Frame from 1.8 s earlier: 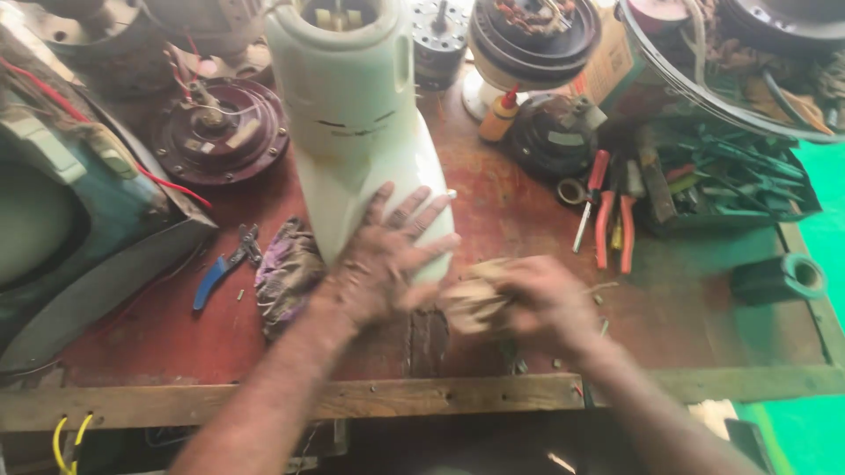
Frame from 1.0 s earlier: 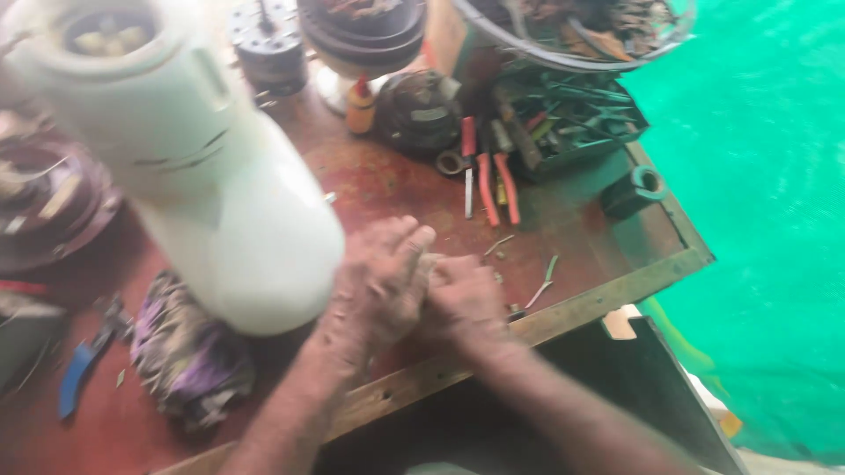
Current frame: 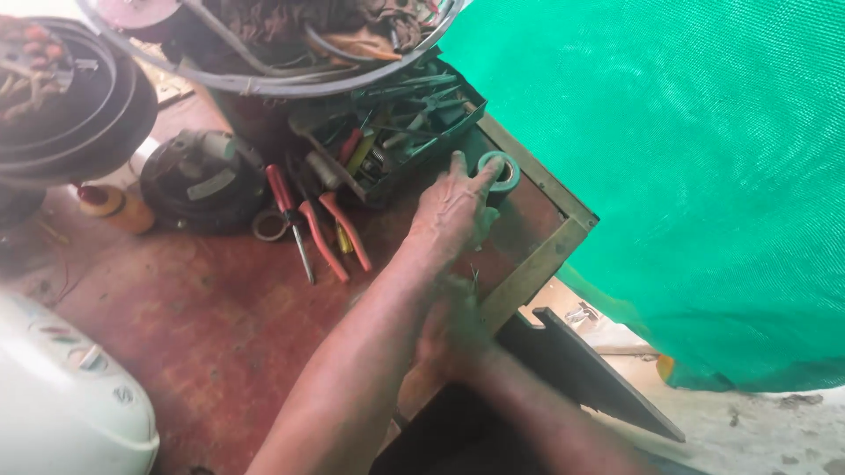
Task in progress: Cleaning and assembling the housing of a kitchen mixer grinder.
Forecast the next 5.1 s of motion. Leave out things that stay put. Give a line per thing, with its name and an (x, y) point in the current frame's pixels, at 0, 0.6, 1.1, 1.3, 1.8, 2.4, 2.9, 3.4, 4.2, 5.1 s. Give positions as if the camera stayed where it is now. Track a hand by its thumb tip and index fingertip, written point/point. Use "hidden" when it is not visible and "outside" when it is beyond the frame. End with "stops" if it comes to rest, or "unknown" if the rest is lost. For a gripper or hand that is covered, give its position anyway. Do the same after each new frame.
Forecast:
beige rag: (423, 311) (456, 316) (474, 279) (480, 268) (504, 254) (579, 164) (600, 155) (366, 275) (139, 434) (163, 329)
left hand: (491, 219)/(497, 161) (504, 211)/(528, 163) (492, 190)/(512, 149) (488, 189)/(507, 149) (484, 202)/(495, 156) (464, 231)/(461, 188) (441, 243)/(431, 204) (318, 306)/(299, 282) (157, 429)/(113, 408) (220, 416)/(181, 409)
right hand: (431, 292)/(431, 276) (389, 382)/(384, 353) (450, 319)/(438, 309) (501, 272)/(496, 260) (534, 256)/(522, 245) (575, 205)/(567, 178) (615, 173)/(616, 174) (425, 301)/(410, 286) (238, 397)/(171, 364) (207, 285)/(174, 273)

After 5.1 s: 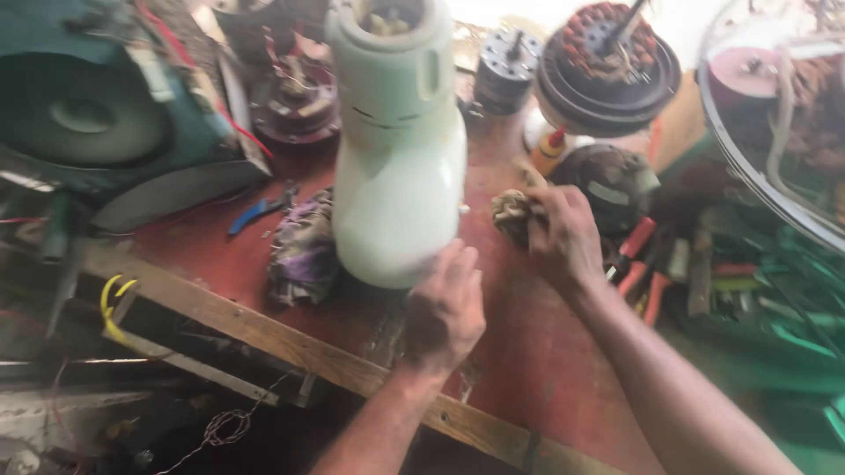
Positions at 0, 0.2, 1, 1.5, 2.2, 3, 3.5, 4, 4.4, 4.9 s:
white mixer grinder base: (396, 152) (396, 152) (397, 146) (394, 150) (640, 400) (712, 422) (594, 389) stops
beige rag: (518, 211) (447, 349) (481, 241) (481, 241) (481, 241) (481, 241) (473, 225) (339, 238) (328, 264) (319, 286)
purple and grey cloth: (302, 248) (302, 248) (302, 248) (302, 248) (302, 248) (302, 248) (315, 238) (291, 251) (319, 264) (312, 266)
blue-handled wire stripper: (261, 210) (261, 210) (261, 210) (261, 210) (261, 210) (261, 210) (261, 210) (261, 210) (281, 210) (323, 204)
left hand: (475, 277)/(469, 251) (391, 255)/(382, 233) (348, 137)/(350, 120) (357, 161)/(354, 124) (550, 383)/(560, 278) (631, 373)/(635, 314) (360, 242)/(358, 213) (295, 232)/(279, 229) (319, 229)/(294, 201) (326, 203)/(310, 195)
right hand: (534, 216)/(532, 192) (486, 409)/(471, 397) (466, 162)/(480, 154) (424, 168)/(446, 144) (629, 466)/(679, 429) outside (489, 256)/(480, 236) (359, 284)/(355, 272) (345, 331)/(332, 305) (346, 296)/(337, 279)

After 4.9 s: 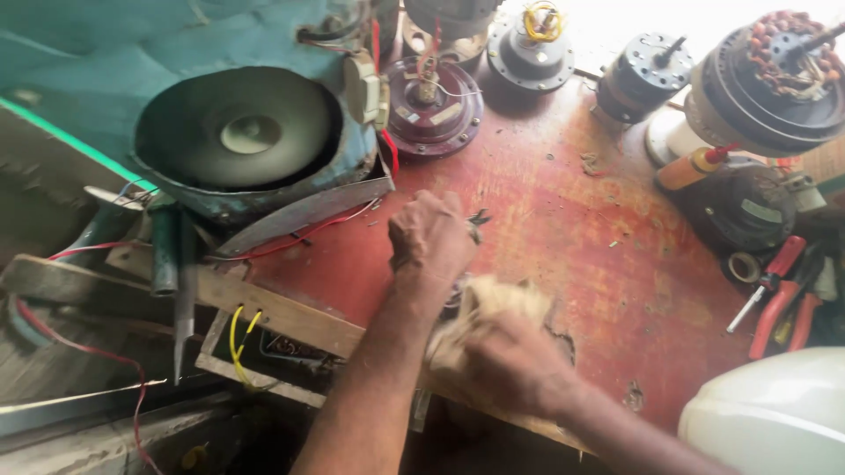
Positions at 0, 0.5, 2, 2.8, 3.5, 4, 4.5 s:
beige rag: (486, 317) (429, 243) (545, 219) (575, 121) (592, 105) (568, 122) (578, 148)
purple and grey cloth: (453, 290) (348, 264) (363, 275) (364, 250) (371, 251) (376, 243) (374, 240)
blue-handled wire stripper: (473, 222) (374, 238) (473, 215) (472, 209) stops
left hand: (468, 219)/(444, 210) (372, 248)/(355, 242) (465, 230)/(452, 222) (474, 230)/(455, 213) stops
right hand: (491, 323)/(484, 305) (357, 287)/(356, 264) (548, 235)/(535, 214) (576, 149)/(566, 125) (571, 159)/(576, 135) (571, 139)/(573, 119) (582, 177)/(580, 166)

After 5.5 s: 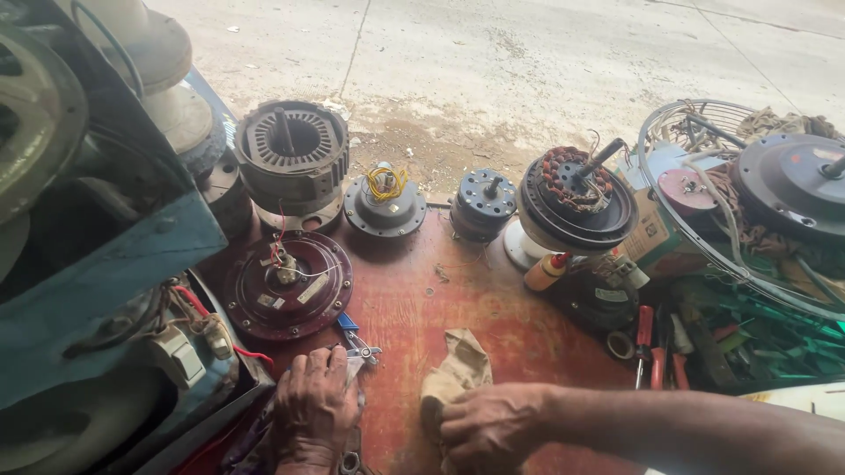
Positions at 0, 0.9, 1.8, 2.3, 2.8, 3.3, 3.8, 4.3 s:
white mixer grinder base: (799, 402) (799, 402) (799, 402) outside outside outside (549, 377) (490, 337)
beige rag: (456, 376) (484, 329) (591, 436) (629, 465) stops
purple and grey cloth: (257, 446) (285, 418) stops
blue-handled wire stripper: (357, 343) (327, 328) stops
left hand: (354, 377)/(338, 344) (425, 365)/(379, 324) (591, 393)/(575, 411) outside/(569, 468) outside/(581, 460) (600, 462)/(524, 430) (403, 316)/(375, 320) (366, 309)/(349, 315)
right hand: (473, 453)/(468, 442) (518, 285)/(487, 278) outside outside outside/(832, 425) outside/(801, 449) (677, 382)/(682, 358) (621, 301)/(601, 292)

